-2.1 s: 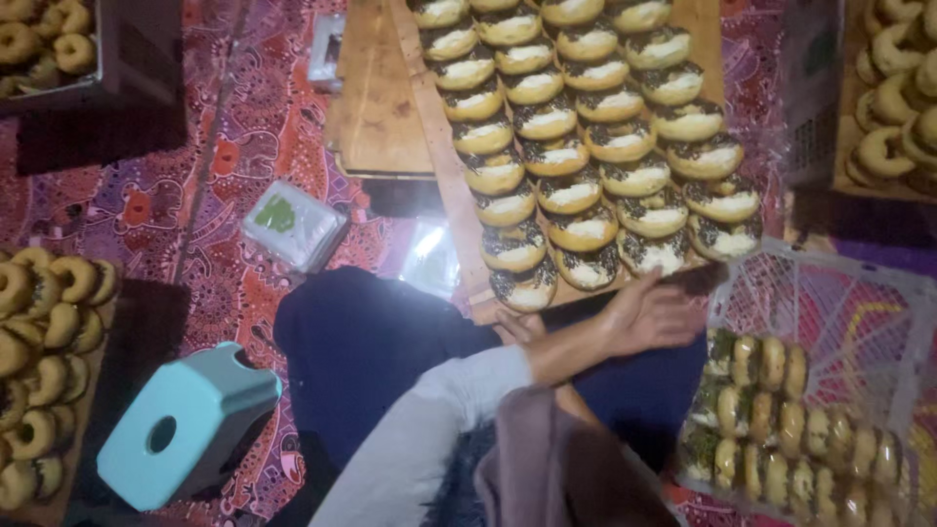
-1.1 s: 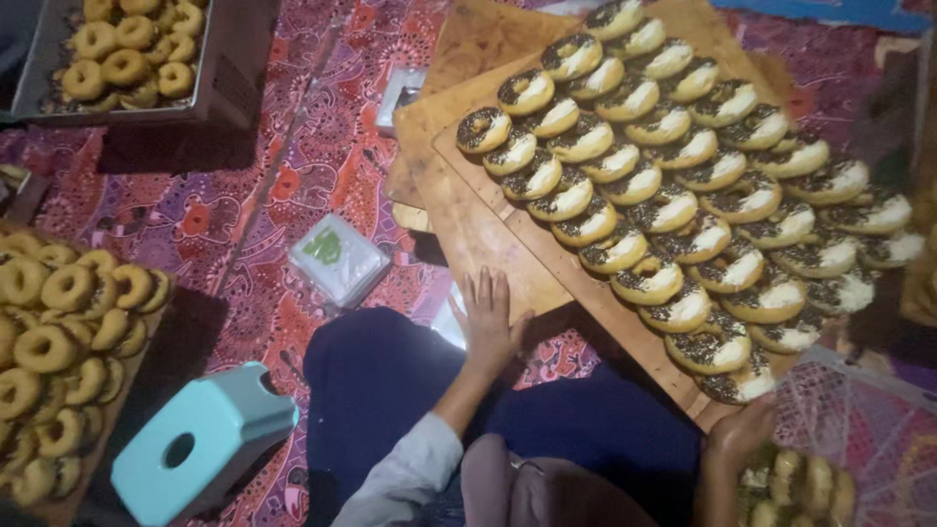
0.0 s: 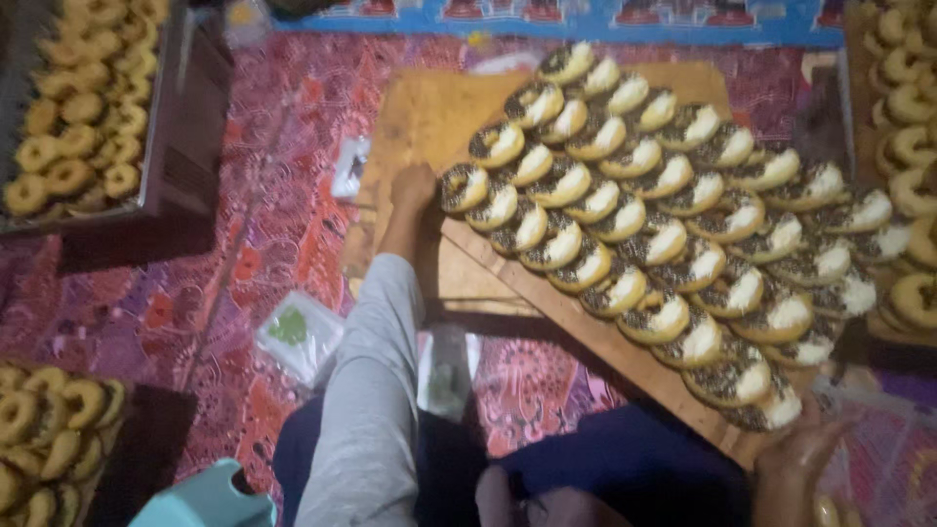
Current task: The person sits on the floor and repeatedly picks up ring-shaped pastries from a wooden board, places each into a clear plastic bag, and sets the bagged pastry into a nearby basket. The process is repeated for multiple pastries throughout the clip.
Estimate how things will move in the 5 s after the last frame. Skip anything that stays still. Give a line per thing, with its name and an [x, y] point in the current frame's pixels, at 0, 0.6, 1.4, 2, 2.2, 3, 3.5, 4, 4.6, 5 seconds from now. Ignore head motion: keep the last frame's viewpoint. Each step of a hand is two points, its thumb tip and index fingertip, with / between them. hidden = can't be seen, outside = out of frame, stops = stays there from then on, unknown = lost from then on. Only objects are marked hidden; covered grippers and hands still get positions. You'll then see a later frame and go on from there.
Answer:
wooden board with rows of donuts: [666, 242] [583, 231] [569, 276] [591, 232] stops
empty wooden board: [439, 146] [397, 88] hidden hidden hidden hidden hidden hidden hidden hidden
chocolate and cheese donut: [464, 189] [464, 189] [464, 189] [464, 189] [464, 189] [464, 189] [432, 234] [418, 353] [420, 356] [410, 336]
clear plastic bag with green logo: [445, 373] [445, 373] [445, 373] [498, 378] [482, 373] [415, 369] [355, 341] [356, 337] [365, 338] [384, 351]
left hand: [431, 166]/[428, 177] [336, 238]/[341, 251] [336, 277]/[340, 282] [479, 349]/[480, 350] [467, 357]/[469, 350] [405, 386]/[369, 363] [326, 326]/[343, 320] [318, 333]/[335, 313] [353, 350]/[376, 316] [407, 383]/[435, 343]
right hand: [865, 416]/[797, 376] [834, 332]/[779, 316] [858, 337]/[796, 319] [530, 376]/[531, 375] [505, 350]/[521, 335] [422, 388]/[428, 339] [430, 280]/[431, 206] [399, 388]/[414, 333] [411, 392]/[429, 348] [404, 375]/[433, 332]

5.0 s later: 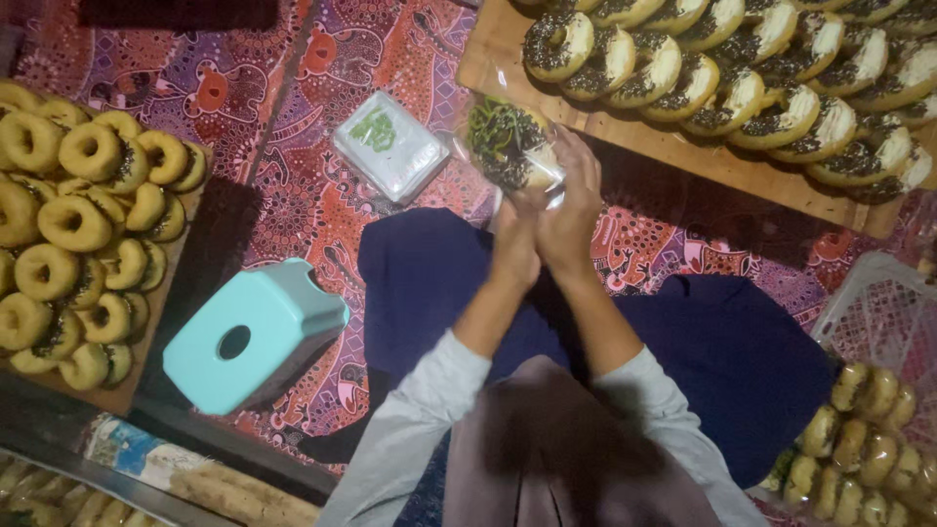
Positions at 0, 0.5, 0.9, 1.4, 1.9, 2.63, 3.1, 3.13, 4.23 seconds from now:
chocolate and cheese donut: [511, 145] [499, 201] [424, 301] [436, 302] [472, 312] [611, 241] [640, 274] stops
clear plastic bag with green logo: [508, 145] [507, 200] [435, 288] [441, 298] [473, 310] [608, 241] [640, 274] stops
clear plastic bag with green logo: [522, 210] [522, 210] [522, 210] [522, 210] [522, 210] [546, 187] [601, 203] [608, 206] [586, 186]
left hand: [514, 190]/[536, 158] [530, 273]/[509, 227] [400, 282]/[409, 276] [398, 298]/[403, 286] [425, 272]/[442, 270] [562, 199]/[567, 180] [582, 208]/[586, 194] [571, 210]/[574, 198] [576, 216]/[580, 206]
right hand: [509, 182]/[556, 137] [507, 223]/[524, 177] [429, 298]/[424, 286] [452, 261]/[458, 246] [483, 268]/[463, 275] [607, 248]/[624, 227] [607, 210]/[605, 209] [598, 213]/[598, 213] [593, 218]/[587, 201]

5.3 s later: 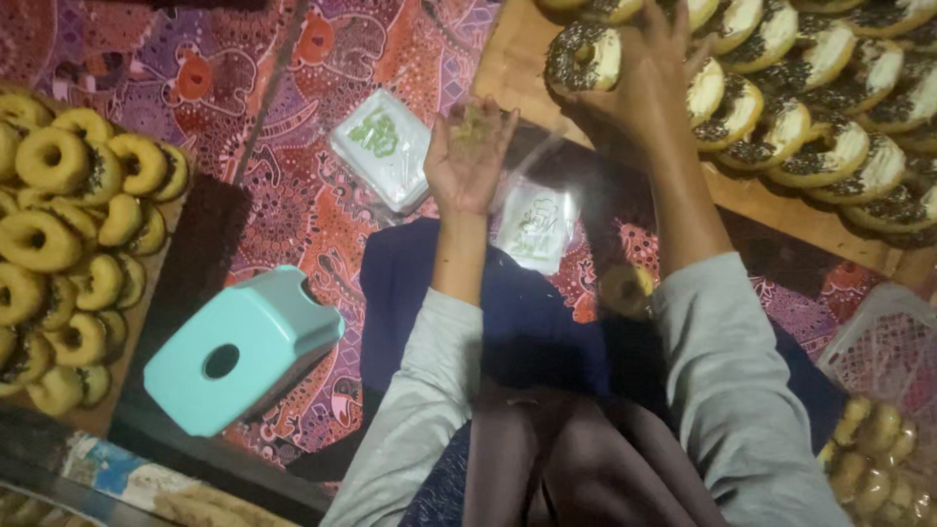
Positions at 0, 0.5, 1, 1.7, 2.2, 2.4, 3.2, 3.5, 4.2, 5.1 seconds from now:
chocolate and cheese donut: [584, 60] [524, 179] [515, 202] [445, 329] [443, 346] [448, 353] [480, 329] [460, 342] [476, 369] [540, 304]
clear plastic bag with green logo: [476, 143] [501, 163] [518, 220] [436, 345] [437, 357] [440, 366] [478, 329] [456, 348] [473, 374] [537, 305]
left hand: [437, 117]/[452, 110] [476, 153]/[507, 120] [547, 284]/[535, 256] [451, 327]/[441, 298] [413, 298]/[423, 294] [420, 302]/[428, 293] [438, 330]/[422, 302] [438, 358]/[404, 320] [435, 318]/[436, 315] [473, 338]/[475, 334]
right hand: [570, 100]/[618, 22] [523, 207]/[566, 153] [514, 231]/[539, 174] [477, 306]/[482, 267] [463, 331]/[467, 298] [466, 327]/[460, 317] [501, 340]/[491, 301] [472, 362]/[467, 324] [474, 320]/[471, 309] [546, 320]/[551, 275]

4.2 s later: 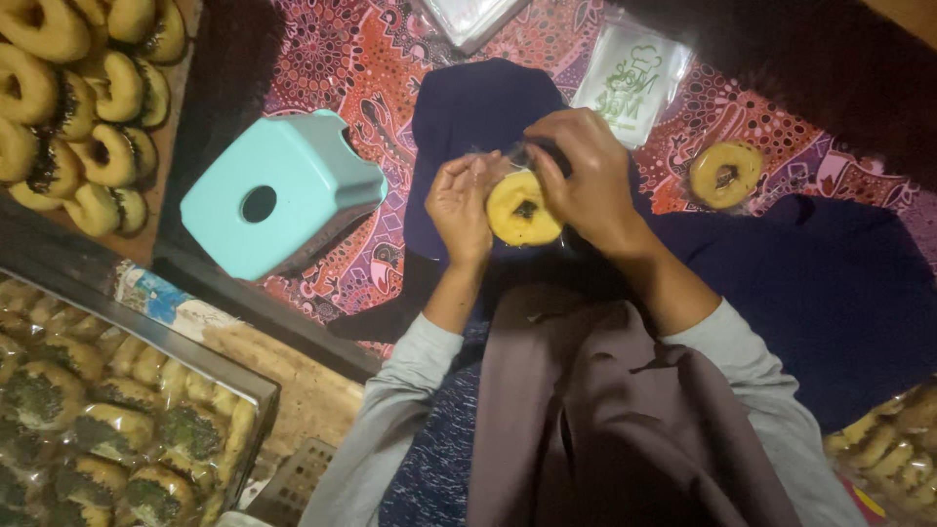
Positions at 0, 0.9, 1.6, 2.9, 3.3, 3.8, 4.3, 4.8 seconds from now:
chocolate and cheese donut: [524, 209] [599, 162] [527, 168] [467, 158] [499, 204] [494, 146] [700, 165] [713, 143]
clear plastic bag with green logo: [524, 202] [597, 157] [518, 162] [465, 148] [497, 191] [494, 146] [700, 165] [713, 143]
clear plastic bag with green logo: [630, 81] [630, 81] [630, 81] [630, 81] [630, 81] [630, 81] [630, 81] [654, 38]
left hand: [480, 162]/[481, 159] [521, 189]/[522, 185] [465, 159]/[474, 135] [436, 131]/[441, 113] [439, 149]/[467, 143] [472, 153]/[463, 177] outside [629, 13]/outside
right hand: [529, 153]/[529, 136] [602, 187]/[619, 134] [525, 187]/[544, 131] [544, 128]/[551, 88] [522, 144]/[499, 149] [541, 143]/[547, 148] [740, 155]/[743, 156] [681, 16]/outside

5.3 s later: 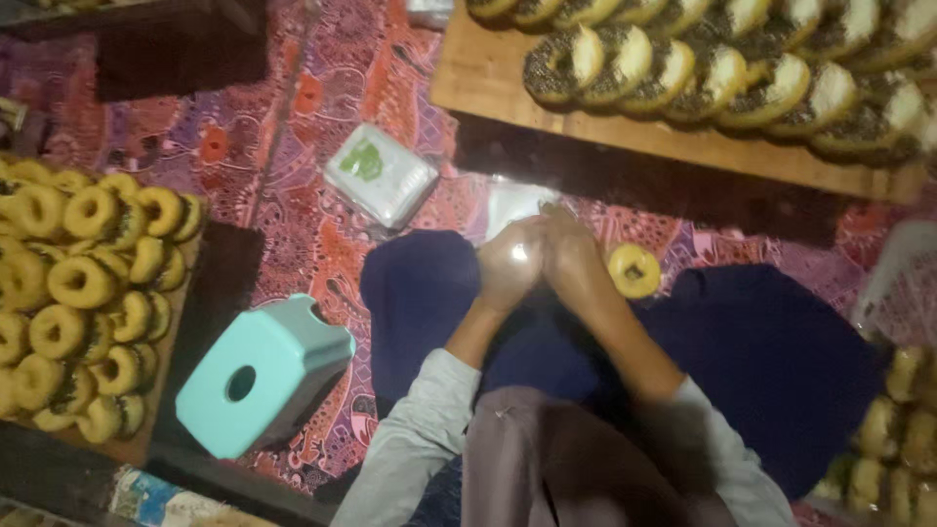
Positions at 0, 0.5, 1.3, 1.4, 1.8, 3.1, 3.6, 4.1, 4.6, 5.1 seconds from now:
chocolate and cheese donut: [632, 271] [632, 271] [632, 271] [632, 271] [632, 271] [632, 271] [632, 271] [632, 271] [625, 263] [618, 255]
chocolate and cheese donut: [564, 66] [565, 55] [516, 185] [510, 162] [504, 169] [461, 309] [430, 285] [452, 279] [627, 266] [579, 243]
clear plastic bag with green logo: [632, 271] [632, 271] [632, 271] [632, 271] [632, 271] [632, 271] [632, 271] [632, 271] [625, 263] [618, 255]
clear plastic bag with green logo: [520, 220] [464, 163] [484, 158] [496, 156] [498, 172] [447, 304] [422, 285] [452, 276] [632, 262] [606, 243]
left hand: [534, 238]/[533, 230] [441, 151]/[438, 138] [430, 152]/[460, 117] [469, 168]/[509, 138] [530, 235]/[524, 225] [410, 312]/[393, 293] [382, 316]/[391, 326] [435, 296]/[437, 307] [625, 241]/[586, 225] [605, 229]/[607, 222]
right hand: [547, 247]/[542, 214] [561, 100]/[590, 43] [505, 215]/[539, 149] [504, 207]/[540, 147] [514, 213]/[536, 160] [458, 314]/[450, 287] [456, 273]/[467, 286] [539, 236]/[558, 216] [647, 258]/[662, 255] [651, 231]/[656, 239]

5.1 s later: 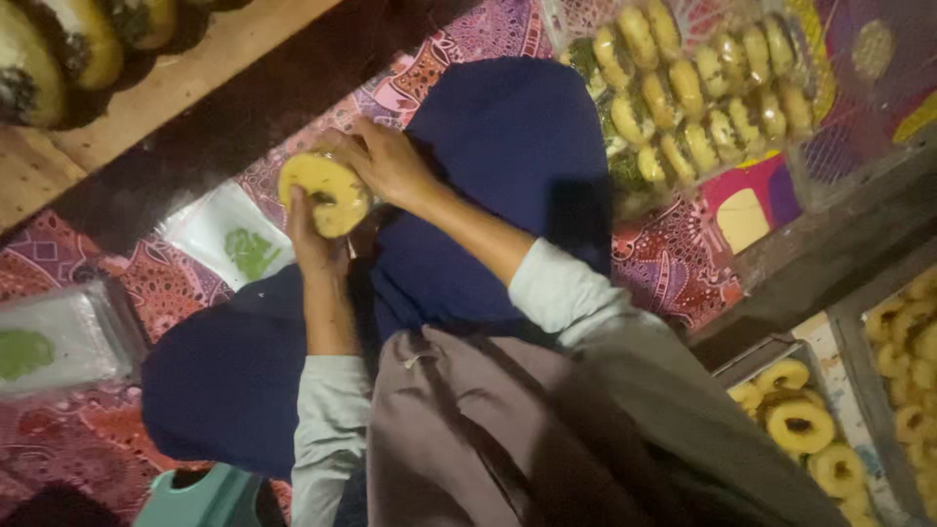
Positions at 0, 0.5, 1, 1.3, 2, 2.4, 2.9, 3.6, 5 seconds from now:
chocolate and cheese donut: [337, 202] [399, 125] [569, 32] hidden hidden hidden hidden hidden hidden
chocolate and cheese donut: [324, 193] [381, 124] [561, 12] hidden hidden hidden hidden hidden hidden
chocolate and cheese donut: outside outside outside outside outside outside outside outside [84, 55]
clear plastic bag with green logo: [337, 202] [402, 125] [569, 32] hidden hidden hidden hidden hidden hidden
clear plastic bag with green logo: [324, 193] [381, 124] [561, 12] hidden hidden hidden hidden hidden hidden
clear plastic bag with green logo: [230, 237] [230, 237] [230, 237] [230, 237] [230, 237] [230, 237] [254, 247] [212, 261] [82, 258]
left hand: [300, 192]/[305, 172] [356, 131]/[345, 105] [394, 118]/[358, 117] [418, 138]/[393, 133] [410, 176]/[397, 171] [345, 252]/[341, 253] [250, 246]/[239, 256] [205, 255]/[150, 257] [37, 287]/[37, 254]
right hand: [340, 145]/[358, 140] [439, 40]/[438, 26] [558, 41]/outside [704, 38]/outside [701, 30]/outside [691, 55]/[719, 12] [624, 59]/[633, 32] [237, 239]/[222, 231] [173, 104]/outside

